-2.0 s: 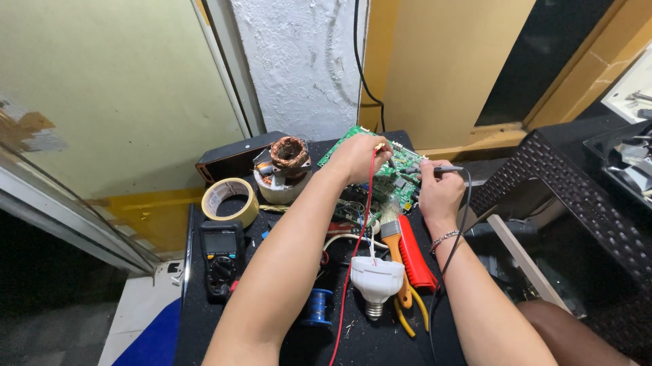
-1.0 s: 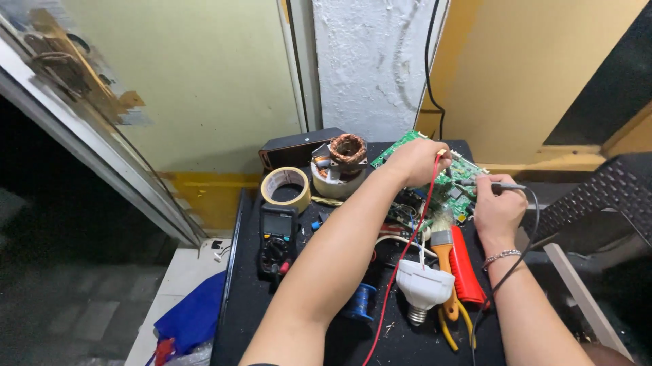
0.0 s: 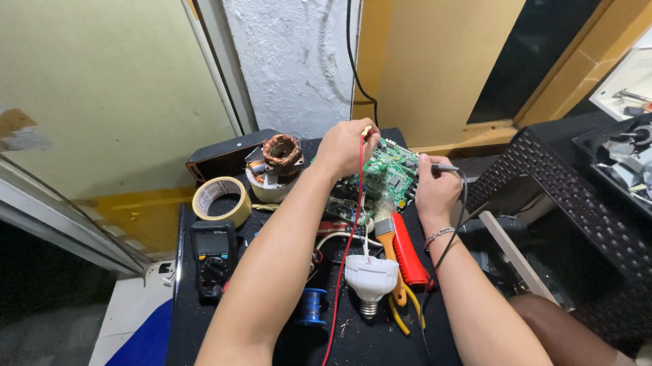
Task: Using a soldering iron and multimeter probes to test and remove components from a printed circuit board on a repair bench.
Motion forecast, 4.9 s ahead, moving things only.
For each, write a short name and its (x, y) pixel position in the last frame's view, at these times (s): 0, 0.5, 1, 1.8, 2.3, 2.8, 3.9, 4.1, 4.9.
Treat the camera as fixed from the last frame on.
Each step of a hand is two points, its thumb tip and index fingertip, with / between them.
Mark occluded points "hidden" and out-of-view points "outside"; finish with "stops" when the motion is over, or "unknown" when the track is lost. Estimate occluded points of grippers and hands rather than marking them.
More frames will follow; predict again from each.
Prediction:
left hand: (376, 138)/(376, 136) (369, 144)/(371, 140) (370, 144)/(373, 140) (369, 145)/(370, 142) (354, 148)/(369, 142) (369, 144)/(369, 140) (376, 147)/(376, 146) stops

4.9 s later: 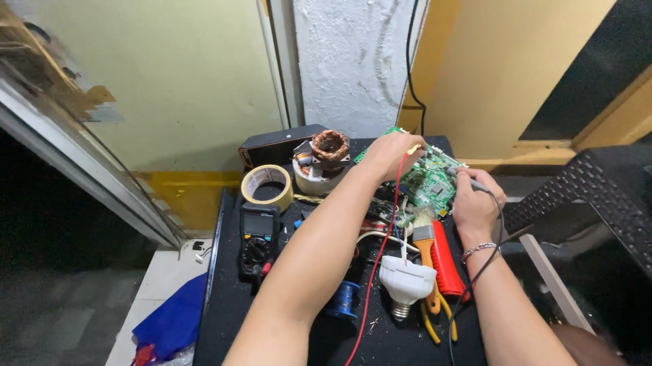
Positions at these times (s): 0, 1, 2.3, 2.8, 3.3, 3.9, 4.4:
black multimeter probe: (474, 184) (474, 185) (475, 185) (475, 185) (474, 185) (475, 183) (502, 187)
right hand: (462, 174)/(460, 169) (462, 175)/(458, 170) (461, 176)/(457, 170) (461, 175)/(456, 170) (461, 176)/(456, 170) (461, 175)/(458, 169) (488, 169)/(479, 169)

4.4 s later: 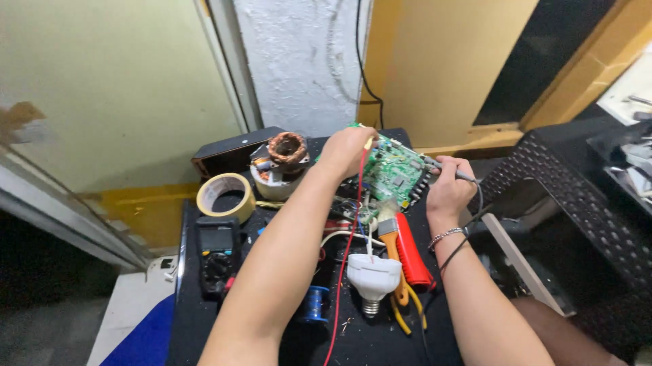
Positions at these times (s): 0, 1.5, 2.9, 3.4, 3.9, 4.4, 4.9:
left hand: (375, 143)/(376, 139) (375, 143)/(376, 139) (376, 145)/(377, 140) (378, 145)/(377, 141) (360, 149)/(377, 141) stops

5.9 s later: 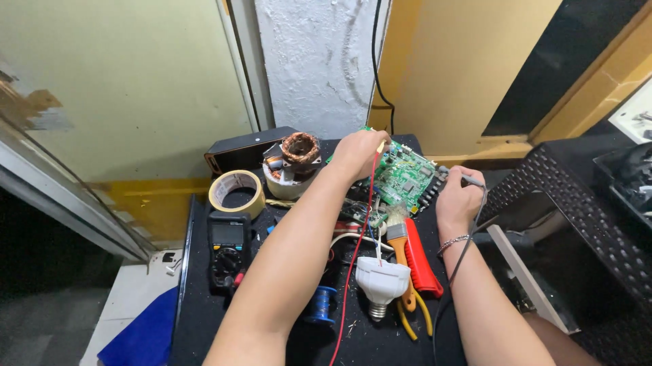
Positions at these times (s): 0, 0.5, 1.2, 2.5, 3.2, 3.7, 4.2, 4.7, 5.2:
red multimeter probe: (381, 146) (386, 142) (390, 148) (390, 148) (390, 154) (393, 156) (395, 153) (395, 149) (400, 152)
black multimeter probe: (466, 179) (451, 177) (446, 176) (448, 179) (442, 178) (444, 181) (446, 180) (467, 182) (463, 180)
left hand: (386, 150)/(386, 146) (393, 146)/(391, 144) (395, 155)/(396, 154) (396, 154)/(397, 153) (398, 158)/(404, 156) (401, 160)/(406, 158) (400, 156)/(407, 156) (402, 157)/(404, 156) (407, 161)/(408, 161)
right hand: (457, 173)/(455, 174) (438, 170)/(434, 173) (433, 168)/(431, 167) (435, 171)/(432, 173) (427, 170)/(420, 170) (429, 169)/(424, 169) (433, 171)/(424, 172) (462, 163)/(454, 172) (460, 162)/(453, 176)

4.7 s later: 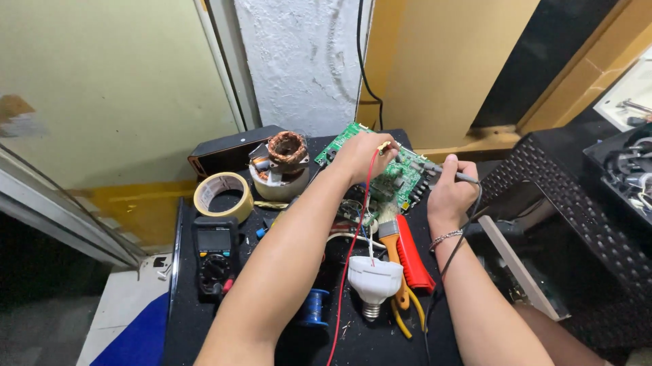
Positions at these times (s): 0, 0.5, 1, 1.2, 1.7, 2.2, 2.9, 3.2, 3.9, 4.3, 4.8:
red multimeter probe: (386, 145) (392, 148) (395, 149) (395, 150) (396, 144) (375, 121) stops
left hand: (394, 153)/(395, 152) (399, 157)/(400, 157) (400, 156)/(401, 158) (399, 154)/(397, 159) (399, 156)/(394, 164) (379, 133)/(368, 143) stops
right hand: (454, 157)/(447, 166) (452, 156)/(445, 170) (443, 154)/(434, 169) stops

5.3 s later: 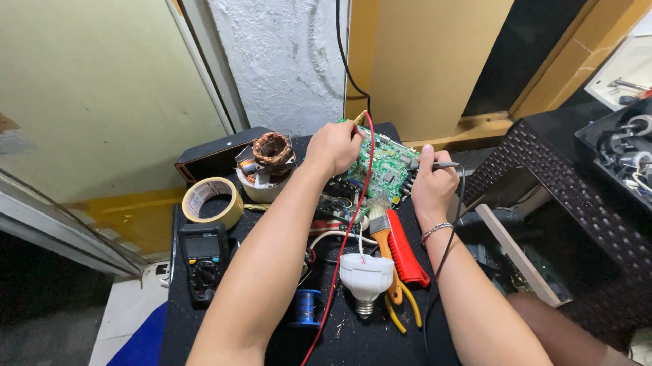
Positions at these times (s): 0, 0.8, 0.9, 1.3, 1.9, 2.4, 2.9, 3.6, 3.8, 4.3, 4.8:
red multimeter probe: (358, 121) (358, 120) (358, 121) (359, 122) (360, 120) (360, 123) (359, 123) (360, 122) (360, 122) (359, 122) (377, 143)
left hand: (361, 135)/(354, 143) (361, 135)/(353, 143) (361, 135)/(354, 144) (363, 135)/(353, 145) (362, 131)/(358, 142) (364, 135)/(356, 144) (363, 136)/(356, 146) (363, 135)/(354, 146) (364, 136)/(355, 146) (363, 136)/(355, 146) (384, 149)/(384, 148)

